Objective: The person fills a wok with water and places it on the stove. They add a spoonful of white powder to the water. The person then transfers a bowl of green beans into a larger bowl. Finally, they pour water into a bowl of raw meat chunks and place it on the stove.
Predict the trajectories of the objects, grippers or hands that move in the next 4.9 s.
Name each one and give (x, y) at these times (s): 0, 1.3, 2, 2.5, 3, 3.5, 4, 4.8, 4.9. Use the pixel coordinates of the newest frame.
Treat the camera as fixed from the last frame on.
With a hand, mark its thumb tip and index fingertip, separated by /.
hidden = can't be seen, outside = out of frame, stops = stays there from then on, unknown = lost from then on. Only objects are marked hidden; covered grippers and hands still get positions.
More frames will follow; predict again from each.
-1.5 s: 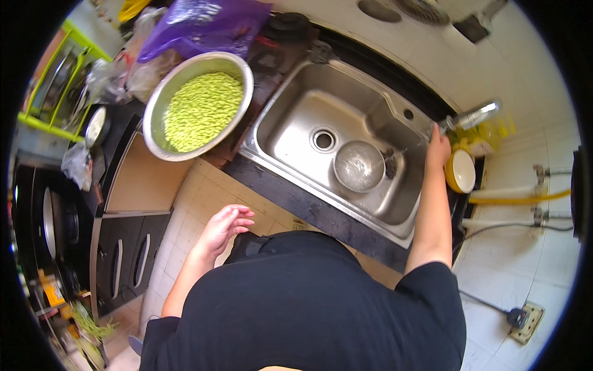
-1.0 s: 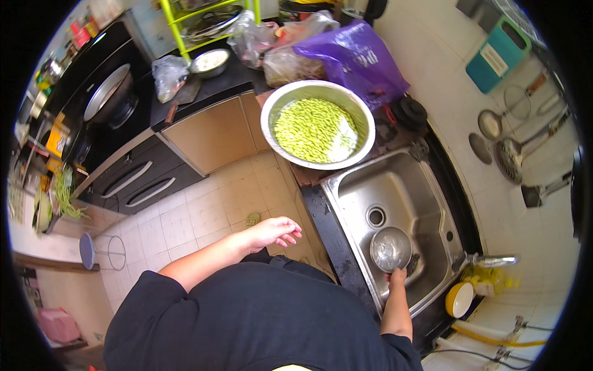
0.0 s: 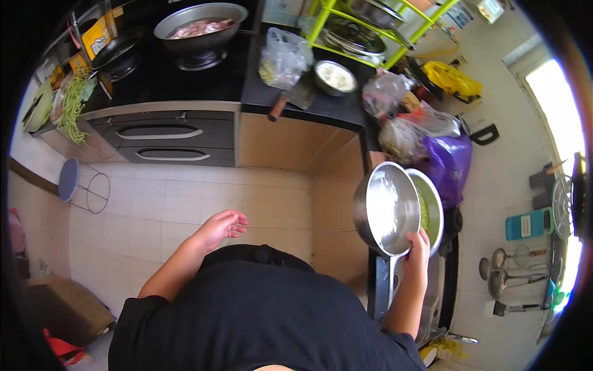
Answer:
small steel bowl: (387, 210) (241, 7) outside (275, 13) (234, 84) stops
clear plastic bag of food scraps: (284, 58) (284, 58) (284, 58) (284, 58) (284, 58) (284, 58) (280, 62) (293, 21) (291, 21)
left hand: (236, 215)/(244, 219) (154, 110)/(162, 112) (143, 97)/(149, 100) (152, 92)/(158, 94) (190, 87)/(197, 91) (194, 90)/(200, 92) (181, 96)/(188, 98) (174, 96)/(181, 98) (177, 96)/(184, 98)
right hand: (411, 234)/(407, 228) outside outside (301, 32)/(301, 35) (254, 102)/(258, 99) (265, 91)/(278, 85) (279, 60)/(290, 53) (314, 10)/(315, 9) (309, 14)/(311, 15)

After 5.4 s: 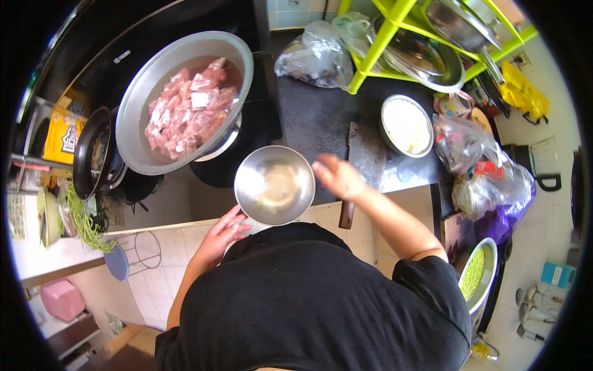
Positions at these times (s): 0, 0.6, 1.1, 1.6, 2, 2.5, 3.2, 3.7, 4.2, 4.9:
small steel bowl: (274, 185) (334, 114) stops
left hand: (234, 223)/(238, 208) (244, 219)/(253, 207) (239, 215)/(250, 210) (309, 271)/(318, 269) (352, 340)/(353, 336) (384, 333)/(384, 331) (433, 298)/(433, 292) (444, 320)/(447, 310) (430, 329)/(431, 318) (431, 328)/(432, 318)
right hand: (317, 166)/(325, 151) (349, 137)/(357, 130) (341, 217)/(338, 218) (340, 318)/(340, 314) (348, 367)/(350, 364) (373, 361)/(372, 357) (447, 327)/(445, 324) (520, 314)/(521, 312) (530, 298)/(530, 295) (540, 316)/(539, 315)

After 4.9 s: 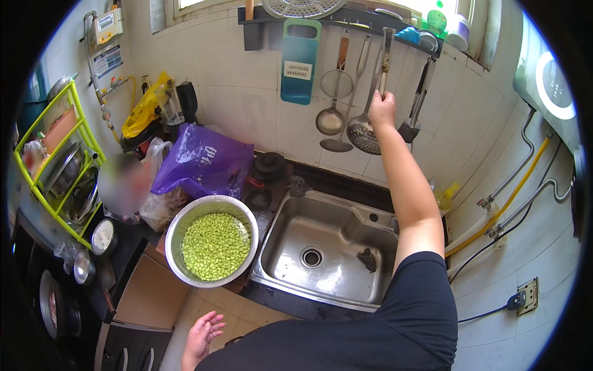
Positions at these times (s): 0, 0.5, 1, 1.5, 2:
perforated metal skimmer: (369, 130) (225, 234) (147, 346) outside (43, 292)
left hand: (209, 322)/(214, 313) (211, 322)/(218, 310) (158, 370)/(155, 365) outside outside/(93, 369)
right hand: (377, 90)/(380, 95) (247, 161)/(252, 182) (153, 319)/(146, 318) (121, 347)/(127, 351) (68, 295)/(64, 285)

